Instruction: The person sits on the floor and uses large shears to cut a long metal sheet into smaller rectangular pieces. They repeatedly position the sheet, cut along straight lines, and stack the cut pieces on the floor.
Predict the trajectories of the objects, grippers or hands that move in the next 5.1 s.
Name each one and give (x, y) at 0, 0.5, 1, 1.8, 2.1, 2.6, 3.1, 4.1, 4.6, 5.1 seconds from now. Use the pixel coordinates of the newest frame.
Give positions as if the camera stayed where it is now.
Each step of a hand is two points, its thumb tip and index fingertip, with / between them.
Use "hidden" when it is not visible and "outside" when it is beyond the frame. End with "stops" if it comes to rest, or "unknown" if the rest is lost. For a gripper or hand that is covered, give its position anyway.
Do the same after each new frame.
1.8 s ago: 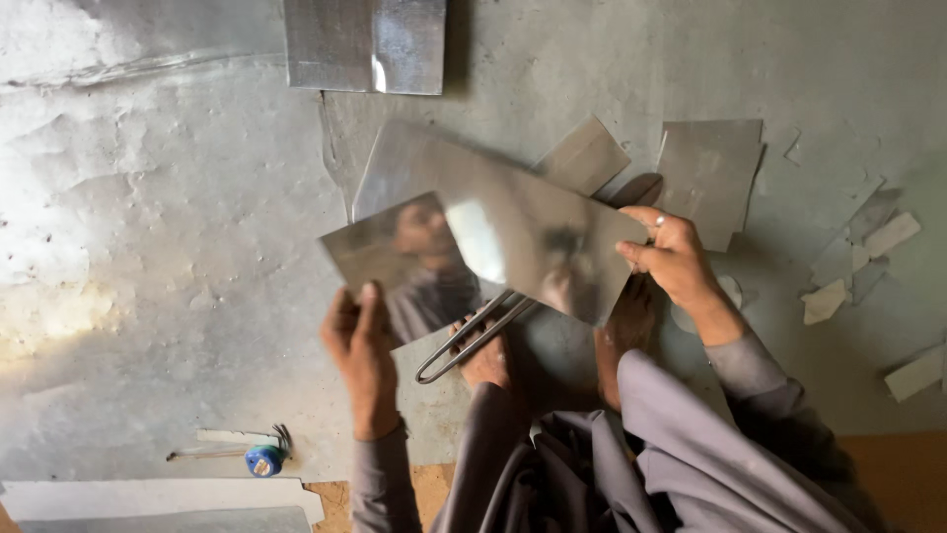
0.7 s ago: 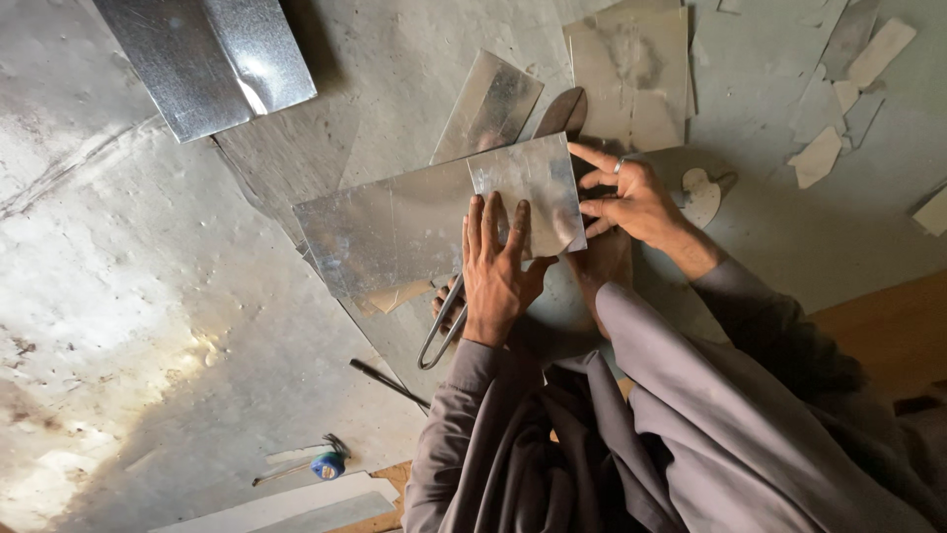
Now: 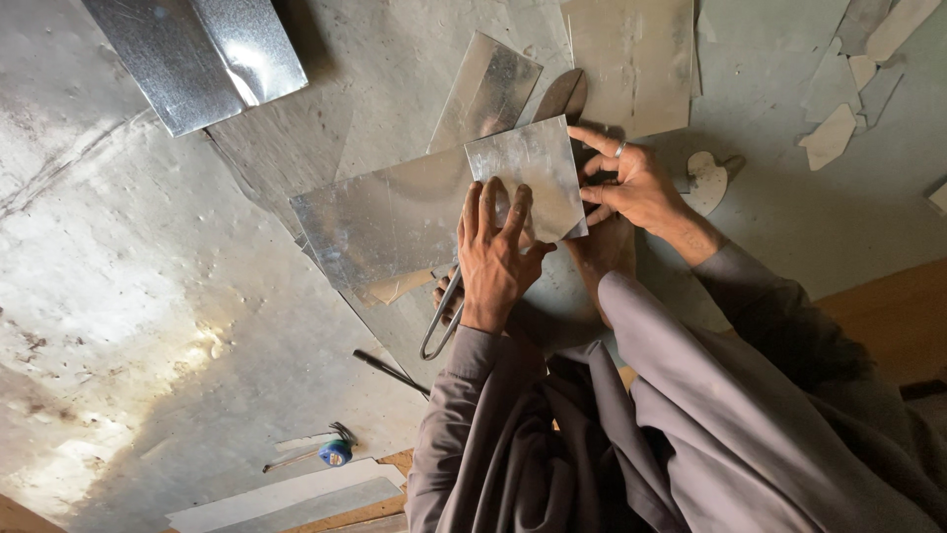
large metal shears: (511, 215) (511, 215) (511, 215) (494, 240) (516, 212) (522, 231) (532, 224) (537, 220) stops
long metal sheet: (436, 212) (435, 213) (433, 213) (492, 163) (503, 88) (494, 92) (489, 114) (482, 121) stops
small rectangular metal template: (527, 182) (525, 184) (523, 184) (600, 140) (624, 90) (619, 108) (610, 134) stops
left hand: (550, 249)/(525, 186) (553, 252)/(524, 186) (553, 251)/(523, 188) (464, 323)/(464, 283) (433, 356)/(434, 332) (458, 382)/(456, 360) (451, 385)/(460, 360) (455, 393)/(468, 362) stops
right hand: (580, 194)/(570, 128) (580, 195)/(568, 129) (579, 194)/(565, 128) (603, 171)/(641, 141) (625, 131)/(680, 101) (600, 152)/(643, 127) (597, 176)/(638, 157) stops

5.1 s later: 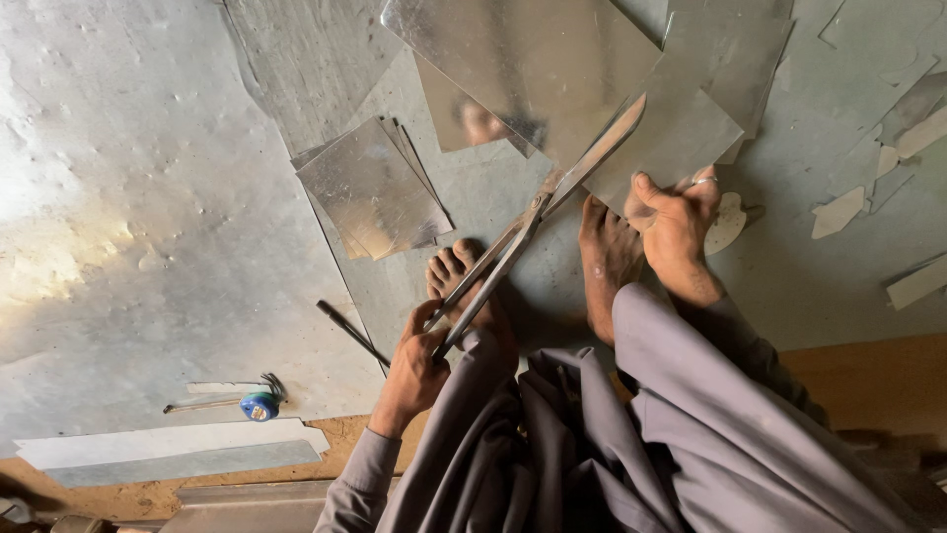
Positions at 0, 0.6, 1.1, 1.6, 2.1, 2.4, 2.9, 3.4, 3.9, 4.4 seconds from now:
large metal shears: (534, 212) (535, 211) (534, 211) (542, 196) (544, 189) (564, 178) (571, 167) (563, 177) (550, 191) (541, 186)
long metal sheet: (559, 81) (559, 83) (559, 77) (556, 66) (553, 75) (531, 62) (538, 54) (502, 16) (502, 16) (497, 29)
small rectangular metal template: (664, 141) (666, 142) (665, 142) (665, 137) (665, 142) (654, 139) (655, 149) (703, 164) (553, 204) (359, 201)
small rectangular metal piece: hidden hidden hidden hidden hidden hidden hidden hidden (574, 211) (378, 206)
left hand: (436, 365)/(460, 340) (433, 365)/(459, 339) (454, 333)/(437, 303) (453, 313)/(424, 314) (443, 296)/(413, 300) (475, 304)/(445, 306) (472, 284)/(443, 278) (482, 293)/(432, 277) (478, 281)/(444, 279) (364, 227)/(353, 217)
right hand: (642, 180)/(680, 165) (643, 184)/(678, 169) (641, 182)/(679, 168) (647, 172)/(685, 164) (649, 177)/(689, 169) (626, 187)/(666, 183) (621, 187)/(662, 186) (669, 202)/(710, 210) (573, 220)/(616, 225) (542, 147)/(590, 73)

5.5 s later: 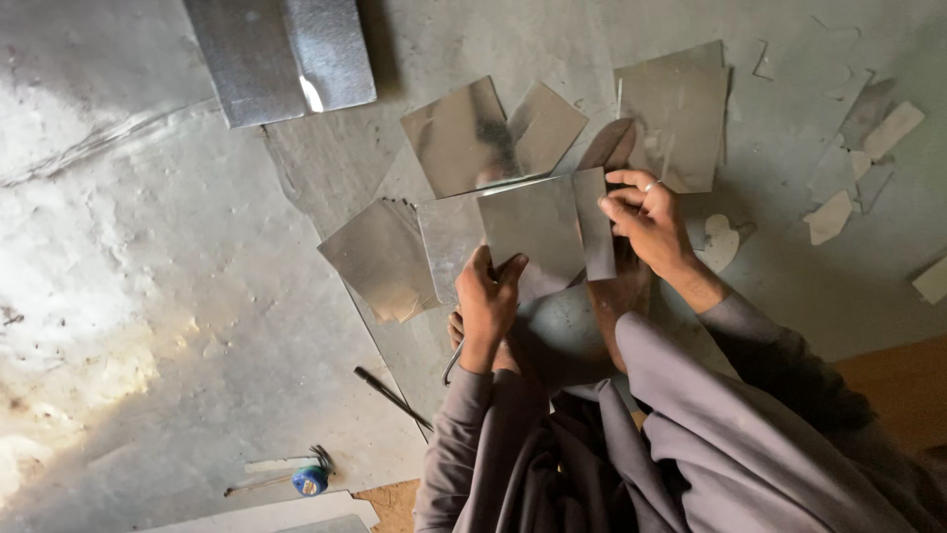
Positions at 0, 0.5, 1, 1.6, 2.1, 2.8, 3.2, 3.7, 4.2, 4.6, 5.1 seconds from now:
large metal shears: (555, 237) (555, 237) (555, 237) (555, 237) (555, 237) (538, 244) (522, 263) (535, 260) stops
long metal sheet: (511, 237) (525, 222) (524, 218) (520, 217) (519, 219) (605, 143) (640, 96) (598, 145) (589, 148) stops
small rectangular metal template: (531, 234) (570, 221) (570, 216) (566, 215) (564, 215) (658, 156) (704, 117) (653, 172) (644, 179) stops
left hand: (524, 258)/(500, 266) (581, 285)/(575, 217) (580, 282)/(575, 215) (575, 282)/(572, 215) (575, 278)/(569, 213) (447, 388)/(452, 359) (442, 396)/(446, 373) (452, 401)/(462, 373) (448, 406)/(462, 376) (449, 410)/(462, 379) (464, 384)/(441, 356)
right hand: (606, 204)/(611, 177) (621, 239)/(619, 177) (620, 236)/(615, 173) (615, 232)/(610, 171) (584, 240)/(589, 197) (653, 193)/(703, 178) (679, 161)/(719, 150) (639, 206)/(677, 199) (631, 213)/(660, 203) stops

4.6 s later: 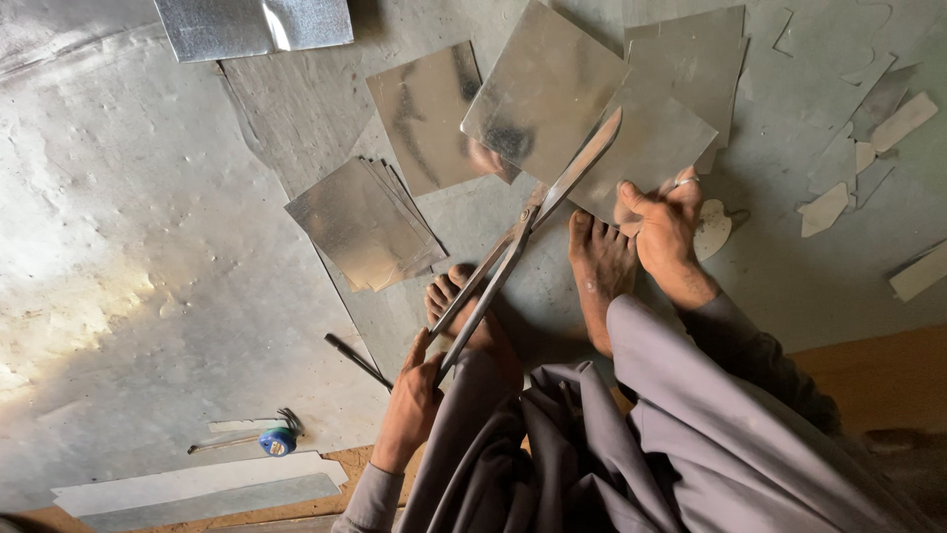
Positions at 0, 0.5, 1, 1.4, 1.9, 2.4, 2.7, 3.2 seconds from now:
large metal shears: (525, 224) (528, 224) (526, 219) (526, 215) (541, 209) (554, 196) (555, 195) (541, 202)
long metal sheet: (587, 114) (590, 113) (585, 115) (587, 126) (576, 124) (586, 114) (551, 87) (522, 86)
small rectangular metal template: (644, 152) (645, 155) (640, 151) (644, 155) (640, 163) (650, 159) (647, 160) (696, 171)
left hand: (434, 387)/(447, 354) (449, 359)/(425, 329) (439, 338)/(417, 337) (442, 331)/(413, 337) (467, 332)/(426, 299) (467, 314)/(446, 318) (472, 311)/(445, 317) (471, 317)/(426, 314)
right hand: (625, 186)/(657, 172) (627, 188)/(659, 178) (628, 184)/(665, 178) (633, 190)/(668, 180) (627, 201)/(661, 194) (623, 199)/(657, 192) (627, 201)/(662, 195) (676, 194)/(709, 202)

